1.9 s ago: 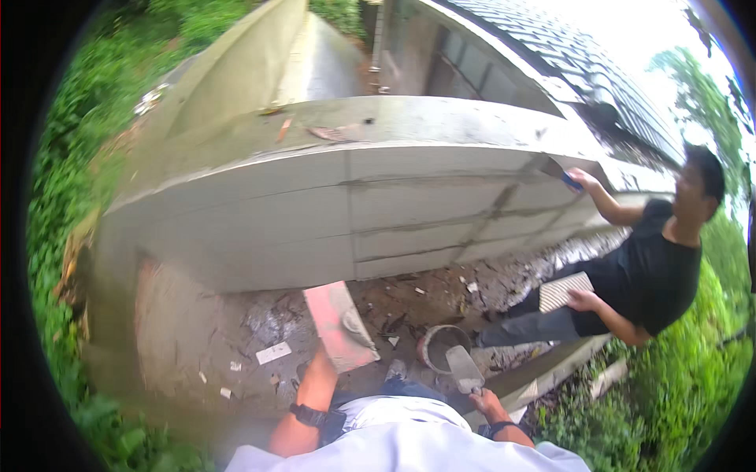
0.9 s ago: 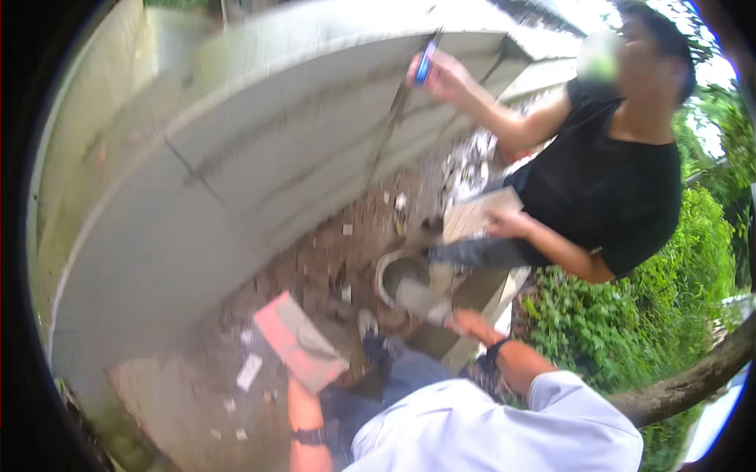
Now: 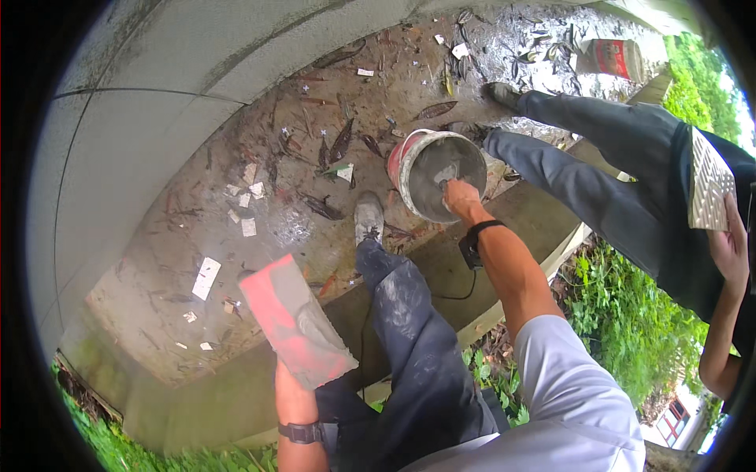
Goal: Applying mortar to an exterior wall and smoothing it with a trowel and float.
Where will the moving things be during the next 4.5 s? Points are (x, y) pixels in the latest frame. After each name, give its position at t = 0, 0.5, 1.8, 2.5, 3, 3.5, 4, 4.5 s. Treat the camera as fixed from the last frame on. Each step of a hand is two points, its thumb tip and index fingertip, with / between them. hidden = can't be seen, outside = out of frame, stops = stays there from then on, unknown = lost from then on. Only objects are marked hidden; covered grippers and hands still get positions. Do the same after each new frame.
red plastering float: (297, 322) (295, 293) hidden (165, 403) (198, 400) (160, 412) (130, 399) (145, 386)
steel trowel: (444, 172) (459, 196) (363, 298) (306, 263) (142, 314) (180, 336) (243, 344) (70, 313)
left hand: (300, 350)/(300, 338) (287, 332)/(287, 314) unknown
right hand: (448, 195)/(452, 193) (495, 246)/(499, 232) (421, 327)/(405, 310) (428, 337)/(461, 323) (248, 451)/(242, 408) (290, 425)/(271, 422) (300, 393)/(285, 383) outside/(274, 464)

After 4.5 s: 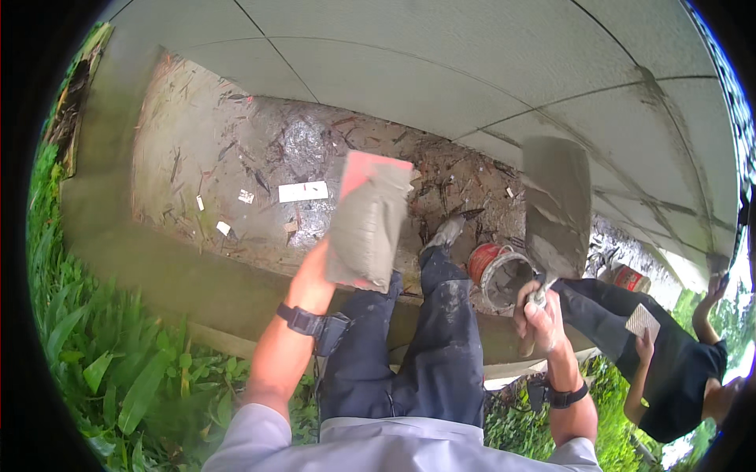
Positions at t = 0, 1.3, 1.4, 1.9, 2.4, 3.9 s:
red plastering float: (369, 219) hidden hidden hidden hidden (379, 161)
steel trowel: (556, 209) (431, 143) (433, 150) (443, 165) (458, 164) (445, 152)
right hand: (524, 311)/(523, 312) (462, 174)/(478, 168) (464, 174)/(478, 166) (475, 169)/(479, 159) (480, 178)/(483, 167) (458, 172)/(467, 172)

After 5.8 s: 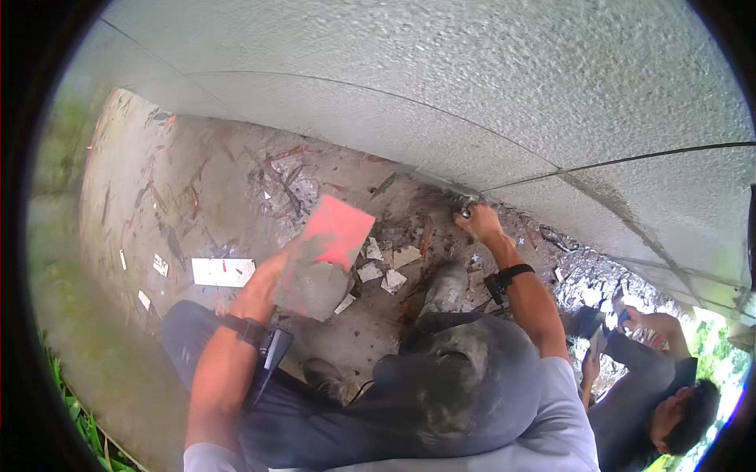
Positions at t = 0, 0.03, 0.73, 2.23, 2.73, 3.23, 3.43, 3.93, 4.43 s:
red plastering float: (323, 257) (320, 255) (312, 214) (267, 205) (260, 229) (248, 236) (250, 233) (252, 224) (235, 229)
steel trowel: (449, 189) (446, 187) (375, 230) (347, 185) (347, 190) (368, 163) (369, 153) (294, 174) (280, 216)
left hand: (318, 231)/(337, 251) (318, 230)/(338, 250) (302, 212)/(321, 209) (253, 207)/(271, 193) (253, 219)/(269, 207) (250, 219)/(269, 223) (253, 222)/(274, 231) (238, 207)/(257, 216) (233, 193)/(255, 185)
right hand: (454, 220)/(471, 220) (453, 219)/(469, 218) (426, 282)/(455, 269) (403, 255)/(436, 244) (385, 234)/(414, 225) (389, 203)/(411, 201) (394, 192)/(416, 188) (362, 229)/(386, 242) (354, 247)/(378, 272)

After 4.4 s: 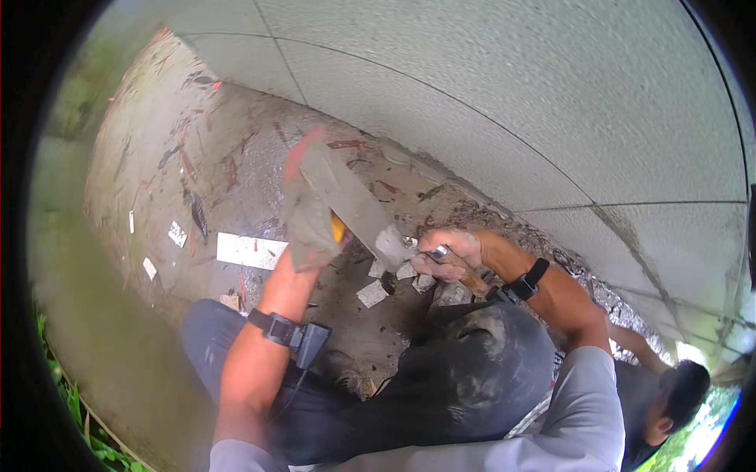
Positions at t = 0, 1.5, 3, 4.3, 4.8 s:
red plastering float: (310, 206) (308, 205) (213, 140) (206, 225) (210, 241)
steel trowel: (352, 203) (534, 253) (321, 205) (399, 158) (385, 149)
left hand: (317, 170)/(340, 167) (304, 187)/(331, 201) (185, 129)/(217, 115) (187, 192)/(204, 200) (192, 215)/(203, 210)
right hand: (422, 244)/(439, 270) (535, 308)/(553, 299) (396, 229)/(410, 196) (412, 192)/(430, 191) (406, 188)/(426, 187)

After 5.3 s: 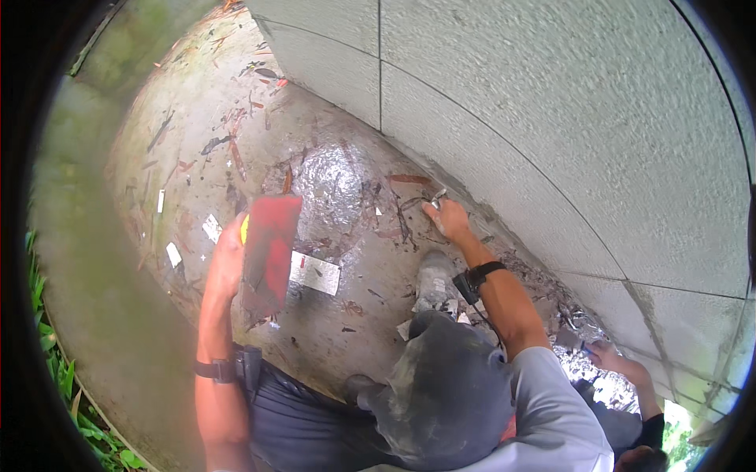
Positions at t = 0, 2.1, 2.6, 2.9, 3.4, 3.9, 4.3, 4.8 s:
red plastering float: (269, 258) (254, 226) (270, 230) (281, 223) (233, 227) (226, 291) (169, 301) (192, 311)
steel trowel: (419, 172) (395, 154) (517, 253) (459, 239) (354, 288) (375, 252) (361, 140) (359, 125)
left hand: (260, 231)/(261, 220) (250, 205)/(270, 217) (267, 225)/(283, 229) (287, 201)/(295, 201) (246, 238)/(247, 225) (227, 264)/(222, 250) (181, 344)/(183, 315) (178, 344)/(186, 325)
right hand: (422, 205)/(438, 208) (399, 203)/(415, 202) (518, 314)/(524, 312) (483, 312)/(492, 286) (438, 293)/(441, 256) (452, 249)/(448, 224) (384, 187)/(399, 177) (376, 168)/(395, 165)

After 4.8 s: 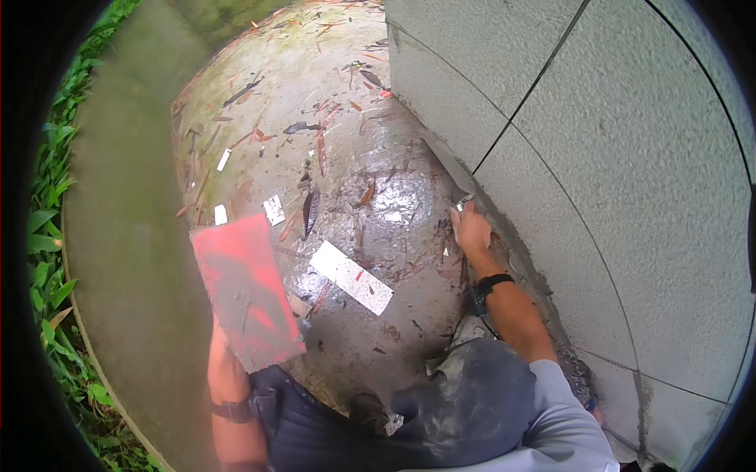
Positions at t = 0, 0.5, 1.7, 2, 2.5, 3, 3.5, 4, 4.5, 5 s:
red plastering float: (246, 291) (249, 298) (343, 195) (351, 189) (343, 188) (413, 244) (402, 212) (338, 210) (341, 229) (268, 249)
steel trowel: (449, 165) (433, 142) outside outside outside (573, 428) (456, 202) (502, 214) (443, 195) (392, 135)
left hand: (221, 321)/(231, 302) (234, 325)/(239, 305) (314, 248)/(314, 222) (316, 240)/(324, 219) (303, 233)/(305, 207) (394, 258)/(393, 239) (430, 210)/(433, 171) (334, 205)/(374, 196) (314, 183)/(350, 171) (260, 253)/(278, 233)
right hand: (453, 211)/(469, 213) (435, 172)/(448, 174) outside outside outside outside (482, 284)/(493, 264) (525, 319)/(532, 294) (507, 316)/(513, 283) (426, 193)/(437, 183)

